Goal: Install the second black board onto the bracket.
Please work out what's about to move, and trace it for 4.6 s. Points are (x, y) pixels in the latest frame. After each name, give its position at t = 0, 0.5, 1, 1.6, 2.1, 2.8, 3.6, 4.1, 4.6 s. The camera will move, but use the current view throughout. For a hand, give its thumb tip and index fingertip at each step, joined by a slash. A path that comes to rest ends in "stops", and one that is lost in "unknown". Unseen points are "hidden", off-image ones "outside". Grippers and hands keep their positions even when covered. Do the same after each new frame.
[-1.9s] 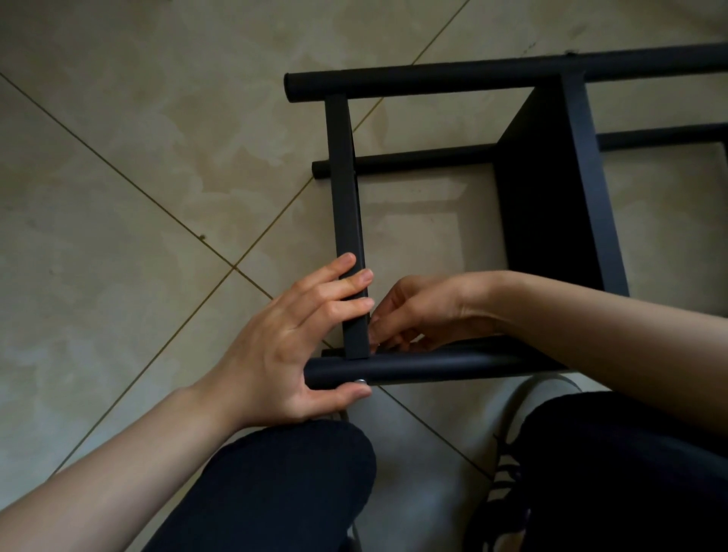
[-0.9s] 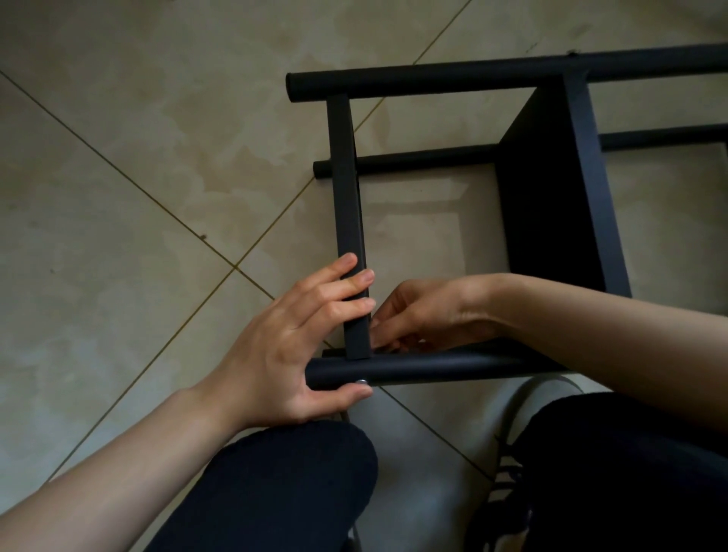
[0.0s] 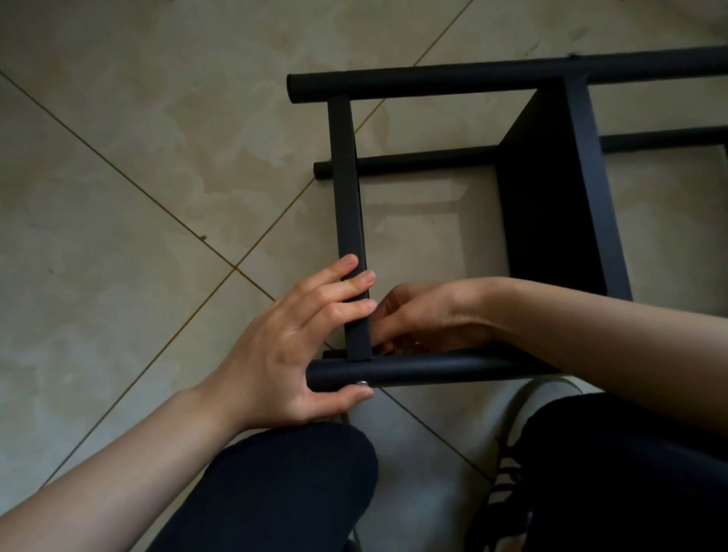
black three-tier shelf rack: (548, 219) (548, 216) (548, 218) (548, 219) (548, 218) (548, 217) (548, 222) (572, 234) (593, 226)
left hand: (376, 380)/(372, 300) (378, 378)/(373, 300) (377, 379)/(373, 299) (375, 379)/(373, 301) (377, 379)/(372, 301) (377, 379)/(373, 299) (373, 381)/(374, 301) (370, 393)/(340, 288) (367, 355)/(361, 296)
right hand: (355, 348)/(363, 360) (362, 345)/(363, 356) (364, 348)/(364, 355) (361, 343)/(366, 354) (364, 348)/(363, 357) (362, 348)/(361, 358) (364, 325)/(362, 345) (404, 382)/(399, 361) (421, 366)/(424, 342)

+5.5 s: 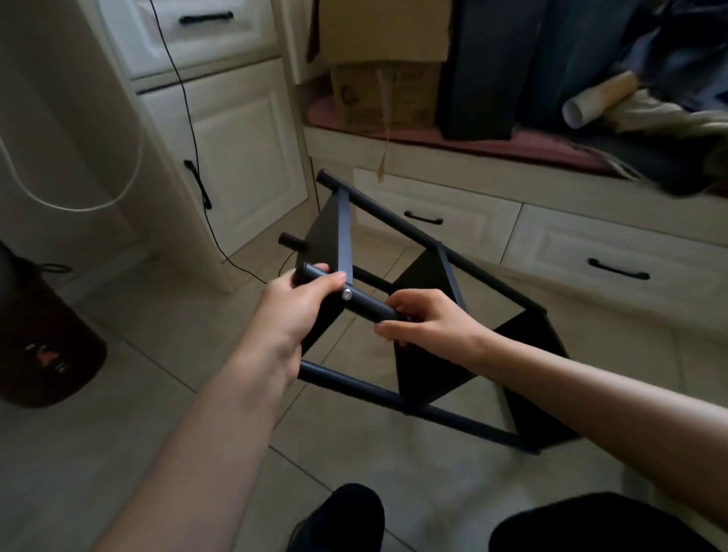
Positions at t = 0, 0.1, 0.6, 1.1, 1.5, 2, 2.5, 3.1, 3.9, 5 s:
black three-tier shelf rack: (427, 341) (426, 351) (465, 402) (549, 409) (558, 402) (525, 394) (509, 393) (569, 377) (580, 400) (516, 372)
left hand: (343, 273)/(335, 264) (349, 250)/(332, 235) (445, 231)/(423, 200) (531, 265)/(523, 195) (574, 307)/(582, 209) (395, 252)/(406, 174) (397, 272)/(428, 223) (540, 268)/(576, 210) (604, 290)/(633, 263) (677, 257)/(706, 292)
right hand: (372, 328)/(373, 321) (377, 314)/(376, 307) (430, 341)/(425, 329) (585, 224)/(535, 250) (604, 192)/(577, 207) (550, 245)/(515, 249) (553, 240)/(502, 244) outside/(724, 342) (644, 344)/(642, 332) (634, 339)/(642, 343)

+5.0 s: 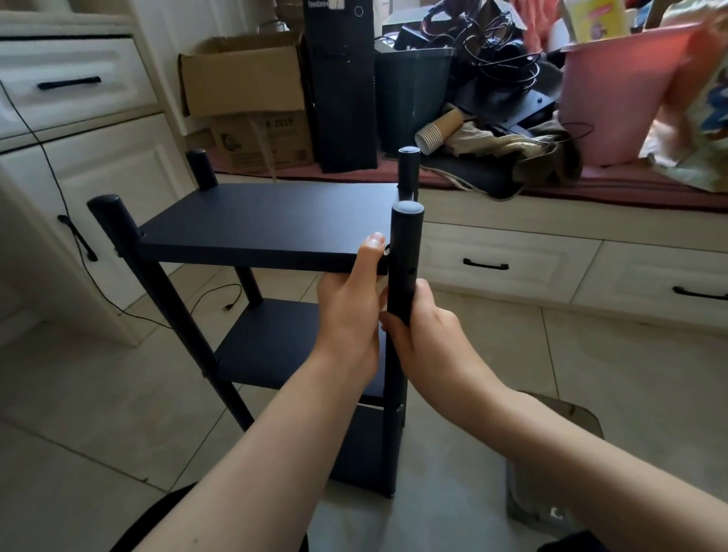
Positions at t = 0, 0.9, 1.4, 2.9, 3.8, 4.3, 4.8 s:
black three-tier shelf rack: (293, 345) (290, 344) (292, 347) (284, 339) (309, 316) (282, 332) (268, 340)
left hand: (383, 239)/(401, 261) (423, 277)/(407, 263) (418, 278)/(405, 254) (404, 259)/(414, 264) (388, 240)/(413, 260) (392, 240)/(418, 253) (385, 243)/(406, 244)
right hand: (387, 305)/(393, 307) (378, 316)/(390, 320) (473, 399)/(481, 401) (470, 477)/(477, 470) (475, 469)/(469, 475) (455, 414)/(449, 421) (417, 336)/(420, 330)

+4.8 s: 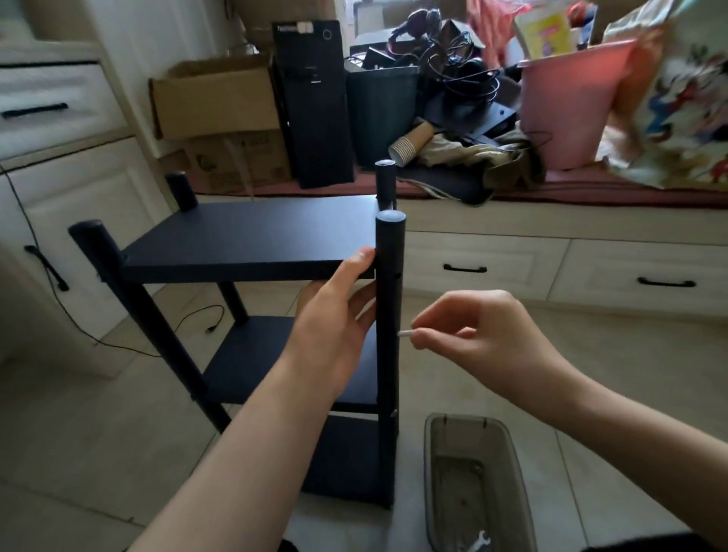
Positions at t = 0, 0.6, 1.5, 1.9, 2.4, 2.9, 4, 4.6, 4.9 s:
silver bolt: (407, 333) (415, 283) (409, 284) (408, 283) (402, 279) stops
left hand: (370, 252)/(390, 252) (367, 253)/(387, 255) (371, 257)/(393, 263) (370, 258)/(387, 263) (368, 257)/(391, 264) stops
right hand: (408, 339)/(410, 333) (423, 300)/(424, 287) (411, 295)/(414, 285) (409, 294)/(407, 283) (396, 287)/(403, 277) (396, 291)/(403, 283) (397, 290)/(407, 285) (394, 291)/(405, 289) (394, 287)/(405, 283)

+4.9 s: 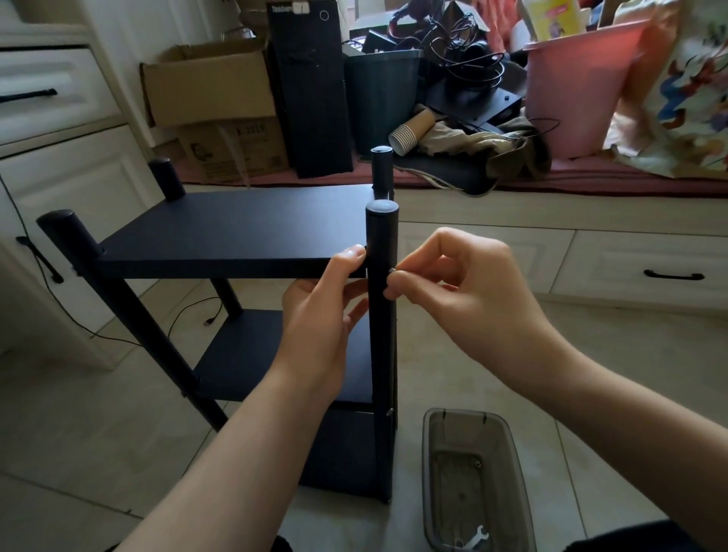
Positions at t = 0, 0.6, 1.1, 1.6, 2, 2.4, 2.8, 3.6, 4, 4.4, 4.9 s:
left hand: (361, 249)/(386, 260) (361, 250)/(382, 257) (361, 250)/(385, 257) (362, 249)/(388, 257) (360, 247)/(387, 257) (358, 247)/(384, 254) (364, 251)/(383, 256) (354, 252)/(379, 268) (374, 263)/(385, 265) (399, 283)/(379, 257) (392, 279)/(378, 266)
right hand: (387, 280)/(399, 276) (387, 277)/(399, 273) (381, 274)/(399, 272) (385, 270)/(399, 272) (385, 271)/(399, 271) (383, 271)/(406, 268) (389, 280)/(399, 271) (385, 278)/(395, 273) (385, 277)/(397, 266) (390, 275)/(393, 274) (425, 334)/(417, 334)

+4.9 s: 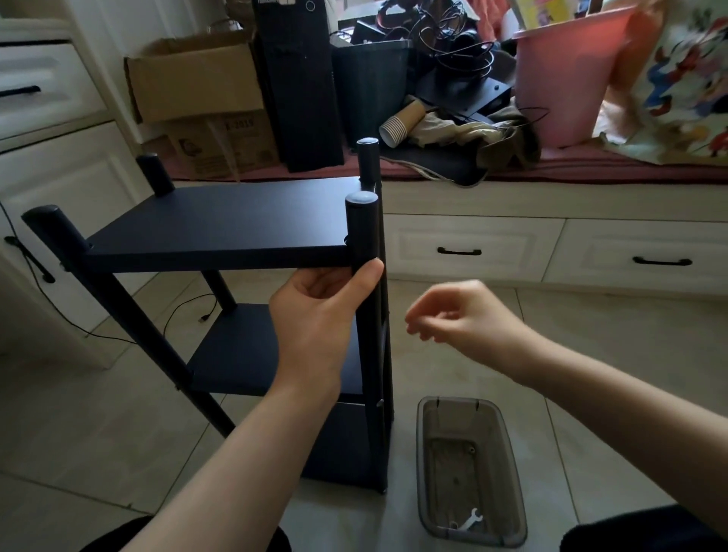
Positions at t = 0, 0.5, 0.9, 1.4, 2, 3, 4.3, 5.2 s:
black three-tier shelf rack: (250, 344) (255, 350) (273, 326) (301, 301) (310, 303) (261, 352) (231, 337) (247, 383)
silver bolt: (367, 266) (356, 271) (346, 275) (353, 269) hidden hidden hidden (149, 362)
small metal nut: (471, 448) hidden hidden hidden hidden (412, 267) (243, 162) hidden
left hand: (377, 268)/(365, 256) (379, 261)/(364, 258) (383, 264)/(374, 256) (383, 267)/(382, 268) (405, 264)/(401, 262) (381, 246)/(387, 254) (146, 260)/(123, 209) (156, 432)/(129, 389)
right hand: (413, 322)/(405, 322) (467, 442)/(470, 443) (468, 457)/(468, 460) (467, 441)/(463, 445) (475, 398)/(481, 399) (419, 258)/(395, 283) (278, 162)/(264, 187) (145, 314)/(159, 333)

